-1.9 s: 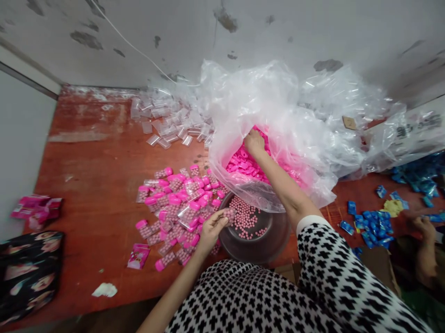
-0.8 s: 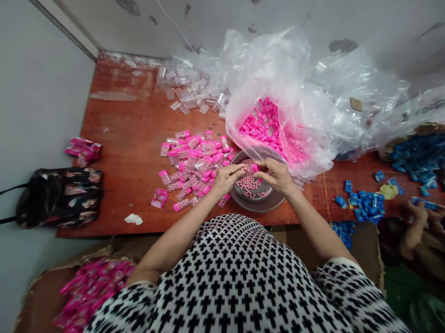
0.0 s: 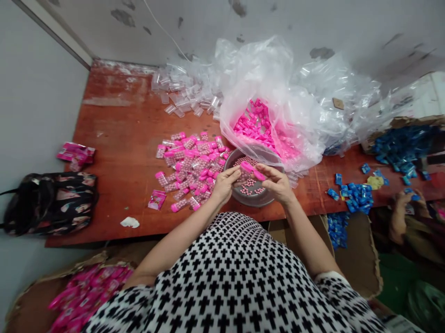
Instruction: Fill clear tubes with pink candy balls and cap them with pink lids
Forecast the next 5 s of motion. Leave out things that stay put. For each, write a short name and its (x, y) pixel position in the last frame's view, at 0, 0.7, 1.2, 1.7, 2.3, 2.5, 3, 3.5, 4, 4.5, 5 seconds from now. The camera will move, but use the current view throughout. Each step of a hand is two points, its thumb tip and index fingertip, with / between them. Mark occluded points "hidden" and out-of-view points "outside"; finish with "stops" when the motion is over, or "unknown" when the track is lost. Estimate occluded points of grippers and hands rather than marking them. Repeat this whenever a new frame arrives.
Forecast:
clear plastic candy tube: (243, 172) (251, 184) (205, 166) hidden hidden hidden hidden hidden hidden hidden hidden
pink plastic lid: (250, 169) (255, 181) (209, 164) hidden hidden hidden hidden hidden hidden hidden hidden
clear plastic candy tube: hidden hidden (293, 183) (294, 180) (236, 180) (236, 181) (248, 176) (249, 173) (242, 166) (239, 155) (247, 173)
pink plastic lid: hidden hidden hidden hidden hidden hidden hidden hidden hidden (258, 132) (250, 168)
left hand: (243, 172)/(244, 167) (248, 181)/(250, 176) (209, 169)/(208, 161) (236, 179)/(235, 173) (228, 184)/(230, 179) (225, 182)/(228, 176) (247, 178)/(248, 173) (246, 173)/(246, 169) (239, 166)/(240, 164) (238, 155)/(240, 154) (247, 175)/(249, 171)
right hand: (259, 181)/(256, 167) (254, 175)/(249, 177) (296, 183)/(295, 182) (288, 181)/(291, 176) (239, 183)/(236, 182) (235, 187)/(232, 179) (248, 182)/(246, 171) (256, 174)/(254, 174) (251, 123)/(250, 120) (256, 132)/(253, 130) (254, 174)/(249, 170)

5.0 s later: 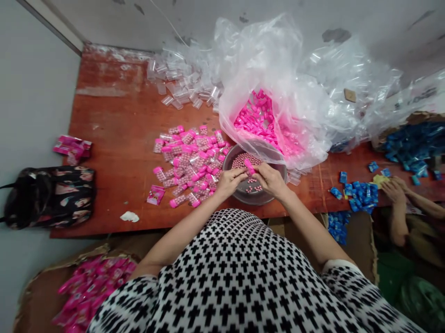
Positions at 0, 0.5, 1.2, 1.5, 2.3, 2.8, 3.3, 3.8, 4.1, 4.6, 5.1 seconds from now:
clear plastic candy tube: (247, 172) (252, 182) (251, 180) (248, 180) hidden hidden hidden hidden hidden hidden hidden
pink plastic lid: (250, 167) (257, 179) (252, 172) (249, 172) hidden hidden hidden hidden hidden hidden hidden
clear plastic candy tube: hidden hidden hidden hidden (292, 180) (277, 188) (252, 187) (242, 172) (236, 168) (243, 172) (251, 178)
left hand: (247, 175)/(249, 170) (253, 183)/(255, 180) (252, 179)/(252, 177) (251, 179)/(250, 177) (235, 169)/(233, 164) (269, 186)/(268, 182) (252, 186)/(252, 184) (218, 184)/(219, 182) (215, 180)/(218, 178) (241, 176)/(243, 170) (250, 178)/(252, 174)
right hand: (253, 174)/(249, 170) (255, 184)/(248, 167) (247, 184)/(252, 165) (244, 183)/(248, 166) (292, 180)/(299, 181) (281, 190)/(276, 185) (253, 188)/(256, 179) (244, 172)/(243, 171) (231, 171)/(233, 164) (245, 181)/(244, 167) (256, 180)/(252, 175)

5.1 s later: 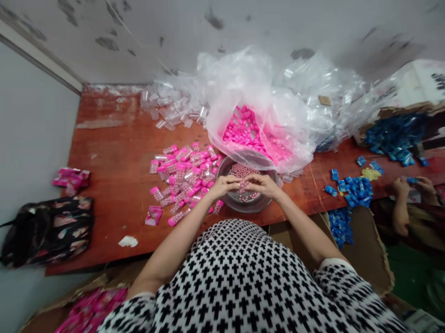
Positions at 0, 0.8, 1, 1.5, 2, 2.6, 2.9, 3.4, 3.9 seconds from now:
clear plastic candy tube: (243, 185) (231, 167) (228, 162) (225, 159) (235, 167) (241, 182) (242, 186) stops
pink plastic lid: hidden hidden hidden hidden (240, 162) (241, 175) (242, 181) (243, 183) (239, 178)
left hand: (242, 185)/(244, 181) (228, 166)/(231, 164) (225, 162)/(228, 158) (223, 159)/(226, 156) (235, 170)/(236, 165) (240, 184)/(242, 178) (242, 188)/(246, 189) (239, 188)/(240, 184) (240, 186)/(240, 180)
right hand: (247, 186)/(243, 182) (243, 126)/(241, 128) (239, 126)/(238, 126) (246, 134)/(246, 131) (242, 167)/(236, 160) (244, 183)/(242, 179) (246, 187)/(245, 186) (240, 196)/(234, 176) (235, 192)/(239, 173)

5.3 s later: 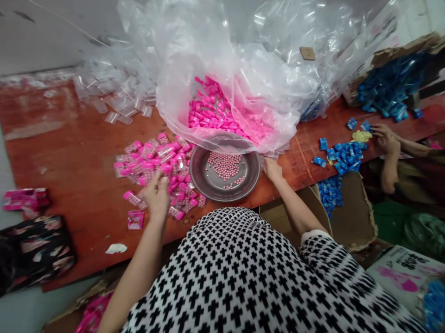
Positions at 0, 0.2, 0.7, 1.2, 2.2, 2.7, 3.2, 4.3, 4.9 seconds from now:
clear plastic candy tube: hidden (266, 163) (238, 171) (205, 174) (216, 176) (206, 166) (204, 163) (204, 161) (210, 179)
left hand: (168, 178)/(163, 171) (193, 180)/(191, 173) (200, 191)/(202, 183) (185, 194)/(189, 186) (214, 179)/(217, 171) (205, 168)/(208, 162) (202, 165)/(206, 161) (201, 165)/(202, 156) (208, 181)/(210, 172)
right hand: (265, 168)/(265, 159) (266, 165)/(268, 159) (238, 171)/(238, 170) (204, 179)/(201, 171) (217, 182)/(215, 175) (207, 164)/(207, 160) (229, 110)/(230, 112) (209, 156)/(204, 147) (215, 184)/(212, 175)

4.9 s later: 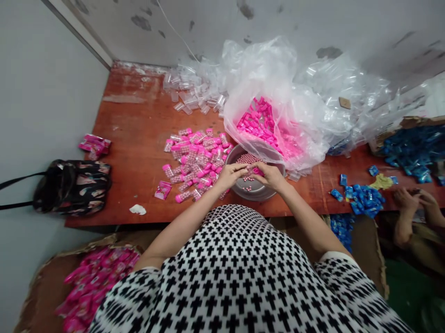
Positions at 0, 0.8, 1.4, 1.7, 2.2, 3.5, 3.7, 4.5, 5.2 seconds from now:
clear plastic candy tube: (249, 170) (245, 167) (259, 178) (251, 179) (252, 186) (252, 178) (255, 182) hidden hidden
pink plastic lid: (256, 171) (271, 166) (266, 178) (265, 181) (260, 195) (261, 177) (262, 181) hidden hidden
left hand: (248, 170)/(250, 165) (247, 168)/(246, 163) (259, 179)/(259, 175) (251, 178)/(252, 173) (250, 184)/(254, 180) (251, 175)/(252, 171) (254, 180)/(257, 176) (214, 161)/(213, 155) (260, 182)/(261, 174)
right hand: (251, 175)/(250, 168) (265, 165)/(263, 165) (275, 167)/(264, 163) (258, 182)/(257, 175) (257, 191)/(258, 183) (269, 184)/(266, 176) (268, 180)/(261, 176) (296, 176)/(296, 176) (290, 182)/(291, 178)

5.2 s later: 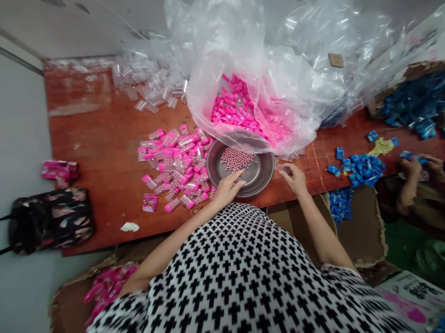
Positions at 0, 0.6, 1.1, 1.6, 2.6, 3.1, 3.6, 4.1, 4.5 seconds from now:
clear plastic candy tube: (284, 169) (240, 180) (236, 165) (226, 162) (231, 167) (220, 157) (213, 149) (224, 153) (230, 162)
pink plastic lid: hidden hidden hidden hidden hidden hidden (241, 101) (232, 156) (233, 160)
left hand: (245, 182)/(245, 171) (236, 184)/(239, 181) (208, 187)/(213, 183) (213, 173)/(213, 163) (229, 168)/(232, 163) (218, 160)/(220, 155) (210, 148)/(214, 146) (222, 156)/(225, 149) (226, 166)/(228, 157)
right hand: (280, 172)/(281, 167) (236, 182)/(242, 173) (238, 164)/(239, 161) (224, 168)/(228, 157) (233, 171)/(235, 171) (241, 116)/(241, 119) (239, 105)/(241, 100) (233, 150)/(228, 146) (234, 160)/(230, 152)

